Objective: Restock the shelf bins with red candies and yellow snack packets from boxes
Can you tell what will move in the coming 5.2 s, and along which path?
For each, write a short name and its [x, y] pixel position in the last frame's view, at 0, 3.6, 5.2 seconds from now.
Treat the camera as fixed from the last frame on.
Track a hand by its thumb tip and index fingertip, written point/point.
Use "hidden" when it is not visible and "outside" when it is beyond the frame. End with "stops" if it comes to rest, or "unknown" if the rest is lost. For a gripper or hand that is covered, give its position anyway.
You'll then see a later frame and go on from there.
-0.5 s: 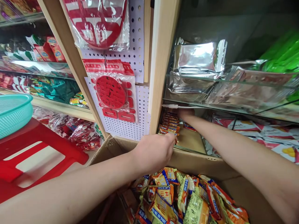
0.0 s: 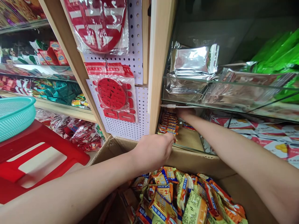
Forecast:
left hand: [172, 142]/[171, 144] [177, 135]/[172, 126] [166, 142]/[176, 141]
right hand: [173, 108]/[177, 110] [181, 133]/[177, 123] unknown

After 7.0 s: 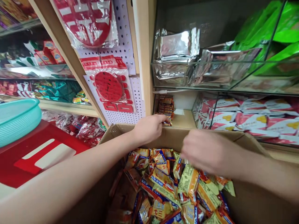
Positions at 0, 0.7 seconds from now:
left hand: [160, 123]/[168, 123] [176, 120]/[179, 114]
right hand: [183, 150]/[183, 151] [177, 141]/[176, 141]

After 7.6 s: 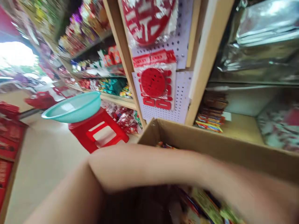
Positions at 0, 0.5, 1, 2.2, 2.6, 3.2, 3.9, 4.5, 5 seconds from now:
yellow snack packet with blue and orange trim: hidden hidden outside [256, 116] [243, 111] [231, 105] [232, 106] [233, 107] [235, 105]

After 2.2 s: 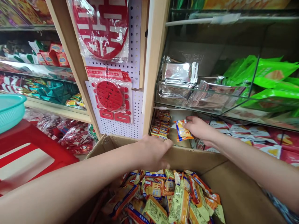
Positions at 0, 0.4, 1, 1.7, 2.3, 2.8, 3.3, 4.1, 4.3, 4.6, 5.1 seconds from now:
yellow snack packet with blue and orange trim: [184, 131] [179, 126] [174, 121] [174, 122] [174, 123] [175, 122] [175, 121] [183, 122] stops
yellow snack packet with pale printed back: [179, 204] [179, 204] [179, 204] [179, 204] [179, 204] [179, 204] [179, 204] [175, 204] [181, 163] [186, 149] [187, 145]
left hand: [170, 163]/[169, 148] [168, 164]/[169, 148] [169, 164]/[171, 146] [169, 166]/[172, 147] [170, 164]/[172, 147] [170, 165]/[173, 146] [168, 159]/[169, 148] [171, 155]/[177, 142] [184, 153]/[184, 140] [184, 158]/[185, 143] [185, 141]/[182, 129]

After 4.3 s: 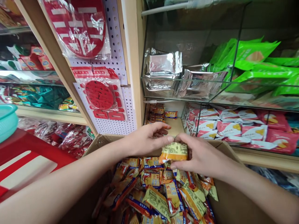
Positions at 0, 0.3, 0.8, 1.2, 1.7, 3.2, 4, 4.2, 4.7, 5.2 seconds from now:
yellow snack packet with pale printed back: [174, 152] [177, 139] [177, 135] [174, 127] [176, 159] [178, 116] [167, 116] [167, 116] [167, 116] [170, 116]
left hand: [172, 142]/[173, 131] [173, 147]/[174, 133] [172, 131]/[170, 121] [169, 132]/[163, 110] [181, 147]/[175, 128] [161, 134]/[165, 130] [160, 133]/[163, 136] stops
right hand: [173, 166]/[176, 150] [178, 147]/[177, 135] [186, 142]/[190, 138] [188, 146]/[185, 143] [183, 148]/[180, 133] [183, 118]/[182, 113] [169, 121]/[171, 111] [167, 120]/[171, 111] [170, 118]/[172, 111] [171, 181]/[168, 171]

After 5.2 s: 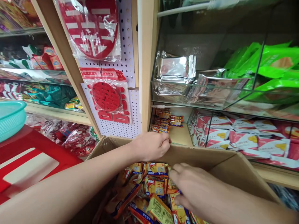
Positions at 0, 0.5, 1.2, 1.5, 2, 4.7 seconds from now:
yellow snack packet with blue and orange trim: hidden hidden [166, 170] [178, 138] [179, 135] [167, 121]
left hand: [168, 141]/[169, 143] [171, 144]/[169, 146] [175, 134]/[176, 140] [181, 150]/[179, 135] [179, 140]/[172, 126] [150, 205]/[160, 202]
right hand: [179, 195]/[175, 183] [169, 189]/[165, 173] [185, 171]/[179, 164] [188, 144]/[188, 132] [195, 128]/[192, 135] [163, 121]/[167, 118]

